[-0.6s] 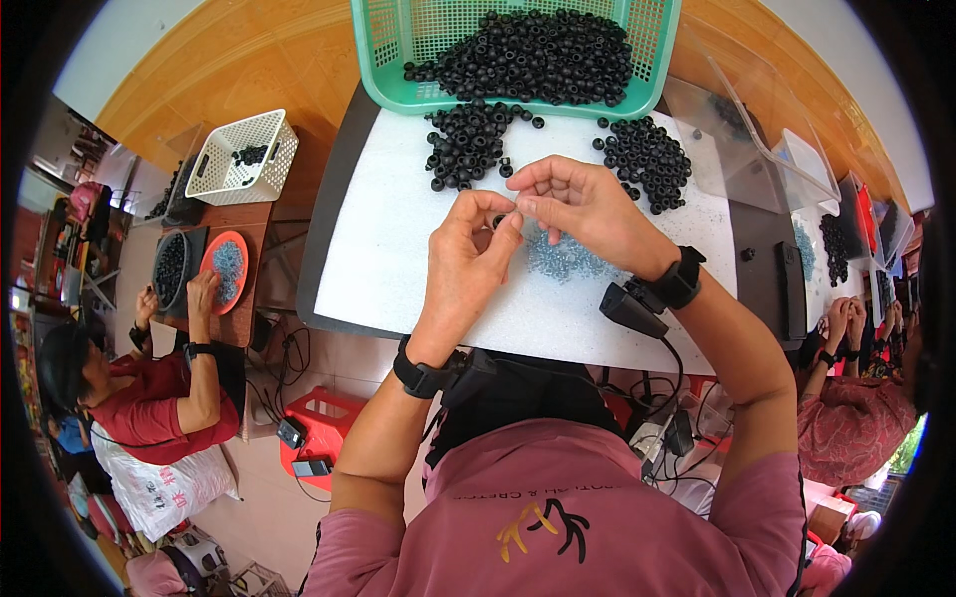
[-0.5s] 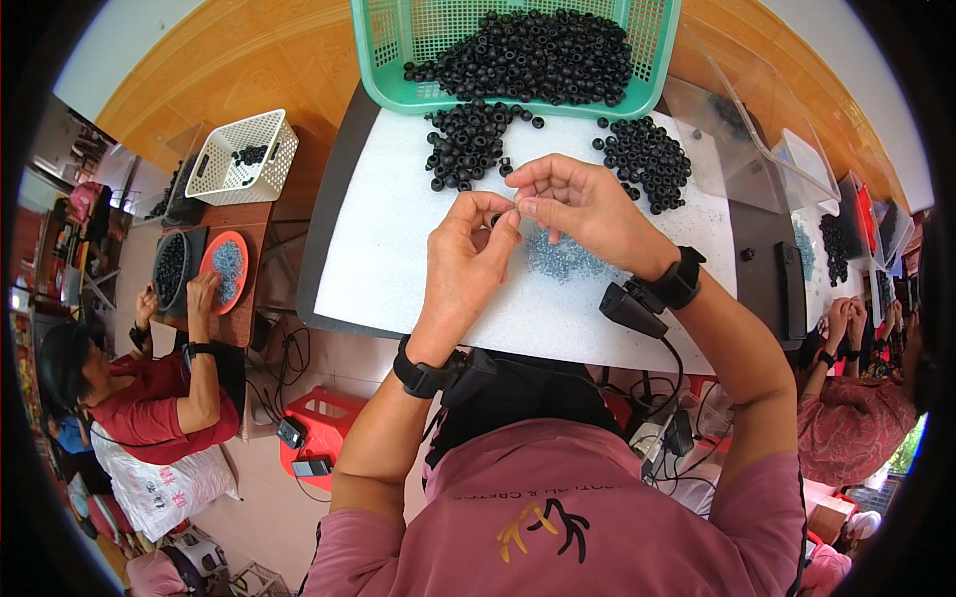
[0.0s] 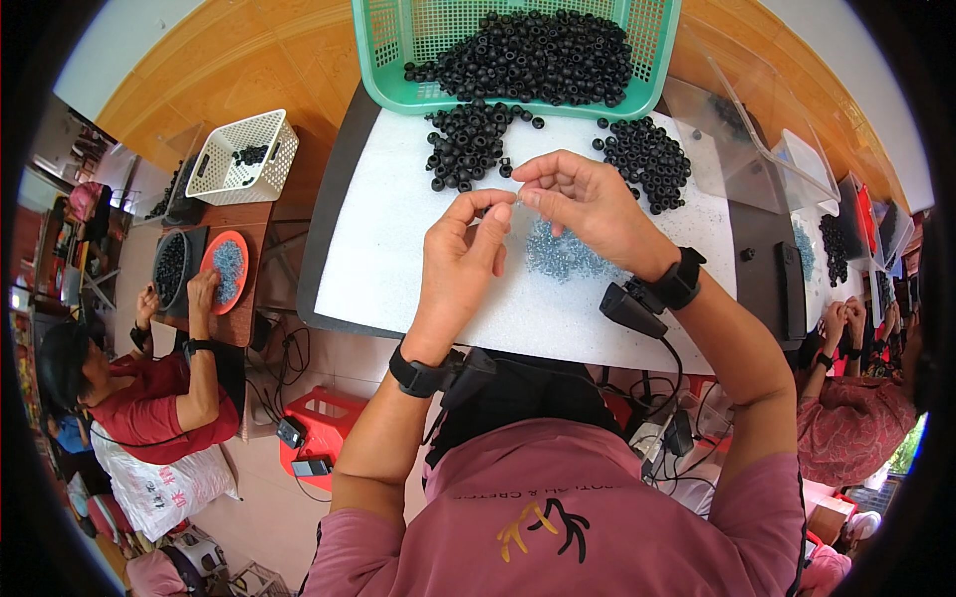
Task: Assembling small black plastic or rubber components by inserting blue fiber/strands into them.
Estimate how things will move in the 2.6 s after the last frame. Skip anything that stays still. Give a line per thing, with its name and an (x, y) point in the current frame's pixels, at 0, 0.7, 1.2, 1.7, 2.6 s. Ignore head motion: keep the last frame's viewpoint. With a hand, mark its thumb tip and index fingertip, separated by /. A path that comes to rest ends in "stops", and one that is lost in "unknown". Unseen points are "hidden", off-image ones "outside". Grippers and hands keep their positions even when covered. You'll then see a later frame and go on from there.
small black round plastic component: (482, 213) (508, 236) (535, 248) stops
left hand: (508, 212)/(510, 203) (495, 243)/(505, 216) (525, 258)/(532, 232) stops
right hand: (529, 197)/(517, 179) (546, 222)/(532, 203) (551, 239)/(539, 220) (571, 237)/(559, 214) (561, 240)/(550, 228)

